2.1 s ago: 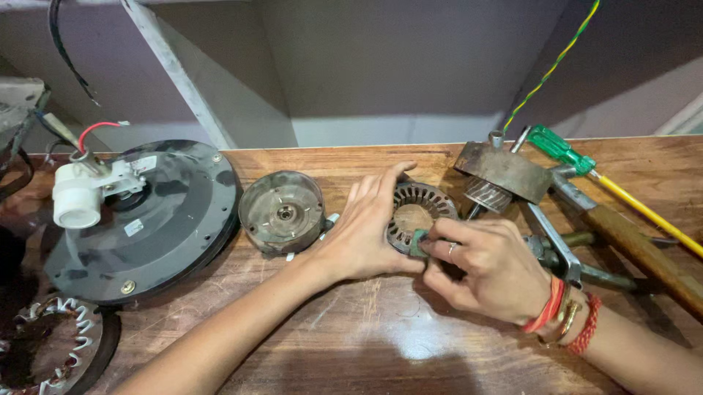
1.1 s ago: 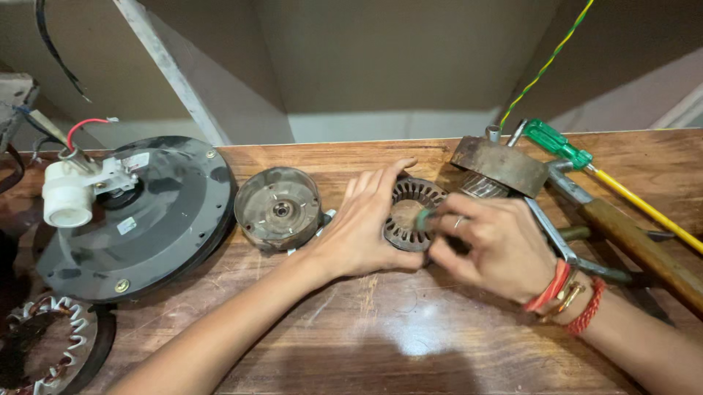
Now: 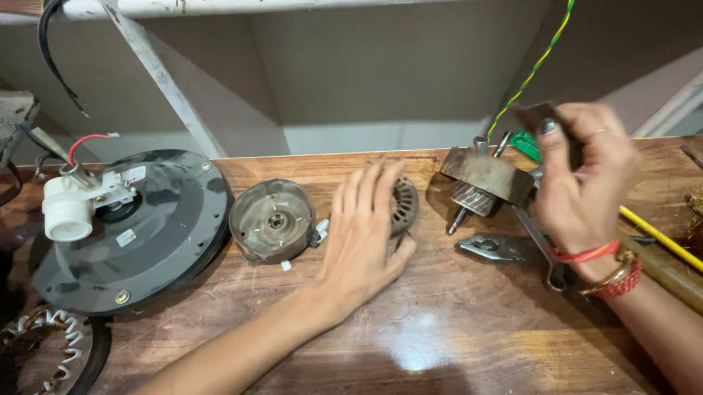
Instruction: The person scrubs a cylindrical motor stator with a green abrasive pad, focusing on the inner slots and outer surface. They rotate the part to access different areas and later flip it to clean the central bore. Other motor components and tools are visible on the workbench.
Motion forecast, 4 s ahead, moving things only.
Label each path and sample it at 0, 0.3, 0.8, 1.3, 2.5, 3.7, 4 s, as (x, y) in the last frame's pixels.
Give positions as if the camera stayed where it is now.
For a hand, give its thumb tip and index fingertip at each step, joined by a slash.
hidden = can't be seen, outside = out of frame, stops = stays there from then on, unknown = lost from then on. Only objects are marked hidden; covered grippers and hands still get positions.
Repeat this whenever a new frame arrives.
slotted ring-shaped motor stator: (389, 204) (359, 188) stops
green abrasive pad: (540, 123) (498, 146) (490, 151) (417, 183) (455, 215) (428, 201) (430, 202)
metal motor housing with rotor and shaft: (484, 180) (475, 182) (440, 190) (413, 215) stops
left hand: (407, 236)/(394, 160) (417, 229)/(402, 154) (417, 192)/(408, 160) (395, 183)/(395, 162) (425, 257)/(415, 165) (425, 255)/(419, 166) (425, 259)/(423, 168)
right hand: (549, 133)/(544, 125) (502, 152)/(490, 152) (499, 165)/(492, 148) (449, 223)/(432, 190) (470, 224)/(439, 202) (463, 228)/(438, 195) (459, 233)/(438, 197)

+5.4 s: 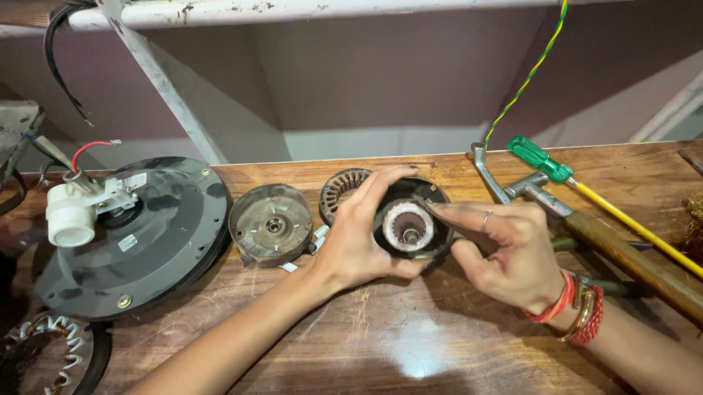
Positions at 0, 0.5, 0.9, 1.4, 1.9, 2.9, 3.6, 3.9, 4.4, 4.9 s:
green abrasive pad: (431, 210) (419, 206) (430, 211) (414, 203) (432, 210) (430, 211) (429, 208) (426, 209) (407, 208) (425, 211)

